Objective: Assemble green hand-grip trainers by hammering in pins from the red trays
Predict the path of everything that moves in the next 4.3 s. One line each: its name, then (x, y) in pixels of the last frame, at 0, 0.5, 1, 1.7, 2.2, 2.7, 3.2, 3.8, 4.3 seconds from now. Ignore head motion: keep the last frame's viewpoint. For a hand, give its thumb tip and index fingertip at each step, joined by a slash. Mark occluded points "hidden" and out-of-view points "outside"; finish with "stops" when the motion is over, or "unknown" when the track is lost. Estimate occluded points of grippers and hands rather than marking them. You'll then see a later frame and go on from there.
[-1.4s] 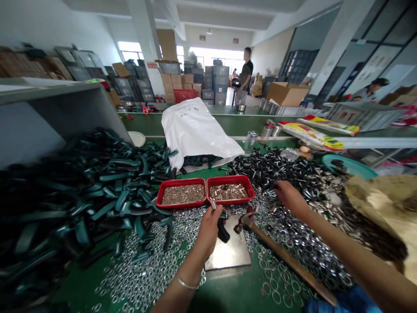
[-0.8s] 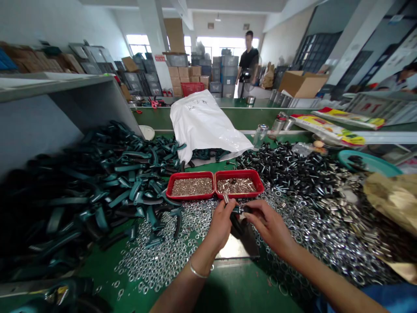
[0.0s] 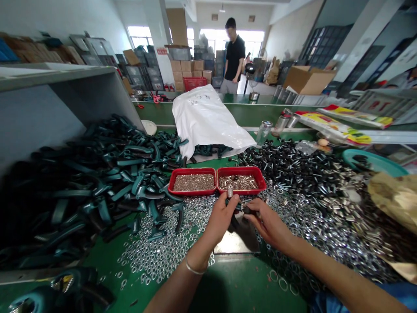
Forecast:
wooden-handled claw hammer: (298, 247) (298, 247) (298, 247) (298, 247) (298, 247) (282, 243) (289, 239) (297, 246) (289, 245)
green grip body with metal tip: (233, 213) (236, 211) (240, 213) (237, 219) (243, 233) (241, 231) (234, 226) stops
small black plunger pin: (244, 209) (245, 210) (247, 214) (244, 224) hidden hidden hidden hidden hidden
left hand: (239, 196)/(240, 198) (243, 200)/(242, 205) (243, 201)/(243, 204) (241, 214)/(240, 210) (244, 218)/(242, 217) (249, 225)/(245, 225) (246, 183)/(245, 185) (242, 180)/(242, 181) (237, 175)/(238, 174)
right hand: (247, 215)/(249, 213) (248, 214)/(250, 222) (248, 217)/(248, 226) (247, 228)/(247, 239) (252, 232)/(251, 236) (267, 236)/(263, 231) (277, 231)/(278, 231) (284, 232)/(284, 233) (277, 231)/(276, 228)

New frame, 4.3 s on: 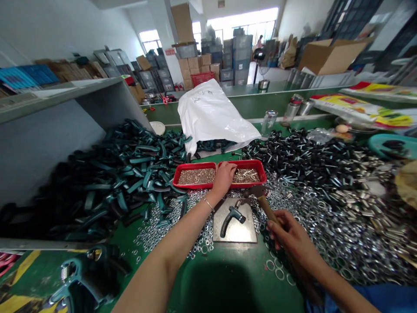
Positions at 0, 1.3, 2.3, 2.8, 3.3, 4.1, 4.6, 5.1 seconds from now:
wooden-handled claw hammer: (283, 237) (274, 224) stops
green grip body with metal tip: (231, 217) (236, 220) (249, 225) (250, 225) (250, 224) (253, 231) (251, 225) (249, 223)
curved green lever handle: hidden hidden hidden hidden hidden (228, 225) (232, 220) (236, 207)
left hand: (234, 168)/(235, 167) (243, 223)/(222, 197) (203, 169)/(206, 164) (231, 148)/(223, 137) (220, 156)/(220, 153) (232, 206)/(238, 213) (241, 201)/(242, 210) (241, 207)/(238, 204)
right hand: (269, 221)/(270, 219) (266, 227)/(252, 209) (258, 211)/(254, 209) unknown

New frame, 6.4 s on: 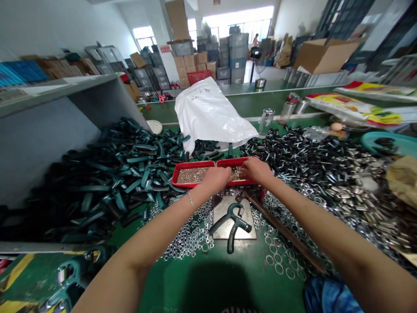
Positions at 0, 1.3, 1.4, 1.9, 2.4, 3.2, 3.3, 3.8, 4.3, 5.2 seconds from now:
wooden-handled claw hammer: (279, 226) (279, 226) (279, 226) (274, 220) (290, 253) (275, 229) (272, 239) (329, 210) (303, 205) (303, 205)
green grip body with metal tip: (237, 225) (237, 225) (236, 226) (236, 226) (239, 227) (240, 226) (241, 224) (230, 215) (228, 216) (226, 217)
curved green lever handle: (222, 220) (223, 220) (226, 217) (231, 213) (236, 208) (230, 214) (231, 212) (240, 222) stops
red-handled screwdriver: (263, 194) (263, 194) (263, 194) (263, 194) (263, 194) (263, 194) (263, 194) (263, 194) (264, 192) (242, 196)
right hand: (242, 171)/(244, 172) (244, 202)/(246, 206) (243, 204)/(244, 207) (263, 212)/(266, 213) (276, 224)/(272, 230) (262, 224)/(264, 227) (258, 229)/(261, 232) (291, 190)/(296, 196) (262, 195)/(266, 196) (233, 198)/(237, 198)

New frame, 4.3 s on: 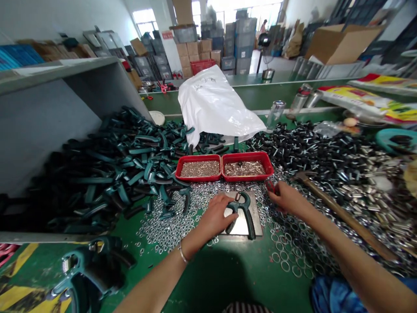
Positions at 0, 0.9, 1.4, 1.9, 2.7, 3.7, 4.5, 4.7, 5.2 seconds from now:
wooden-handled claw hammer: (339, 210) (339, 210) (339, 210) (339, 210) (339, 210) (339, 210) (339, 210) (346, 208) (351, 206)
red-handled screwdriver: (272, 188) (248, 192) (264, 178) (287, 186) stops
right hand: (269, 191)/(273, 192) (240, 194)/(244, 194) (262, 176)/(260, 185) (230, 170)/(232, 173) (215, 162)/(214, 163) (240, 209)/(239, 209) (302, 213)/(295, 206) (331, 206)/(328, 201) (327, 196)/(334, 201)

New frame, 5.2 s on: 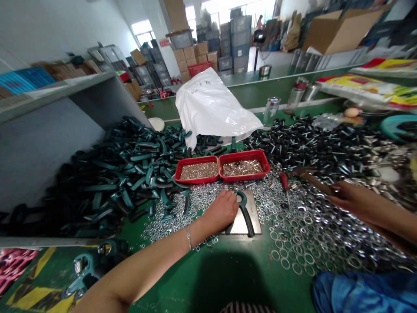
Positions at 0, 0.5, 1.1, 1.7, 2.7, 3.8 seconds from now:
wooden-handled claw hammer: (342, 200) (281, 226) (263, 222) (288, 226) (271, 199) hidden
green grip body with metal tip: (233, 215) (229, 213) (228, 213) (232, 212) (232, 211) (115, 268)
curved green lever handle: (247, 216) (244, 217) (244, 218) (247, 216) (246, 215) (137, 265)
left hand: (237, 206)/(236, 207) (197, 170)/(197, 170) (228, 185)/(230, 189) (234, 188)/(232, 192) (236, 209)/(231, 201) (112, 283)/(110, 283)
right hand: (325, 191)/(333, 195) (294, 234)/(296, 235) (269, 224)/(276, 232) (280, 220)/(282, 233) (266, 196)/(271, 206) (197, 242)/(195, 237)

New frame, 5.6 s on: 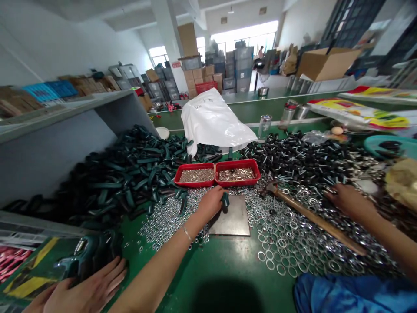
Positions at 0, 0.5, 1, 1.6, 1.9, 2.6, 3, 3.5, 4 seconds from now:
green grip body with black handle: (225, 202) (201, 208) (205, 208) (222, 218) (224, 202) (219, 196) (229, 197) (223, 200) (222, 201)
small silver metal sleeve: hidden (339, 180) (250, 215) (244, 208) (236, 194) (238, 187) (239, 191) (221, 181) (216, 188)
left hand: (218, 200)/(229, 193) (200, 205)/(204, 201) (211, 207)/(212, 205) (234, 210)/(234, 208) (236, 194)/(236, 193) (224, 199)/(222, 190) (238, 200)/(233, 193) (224, 184)/(226, 190) (224, 187)/(226, 192)

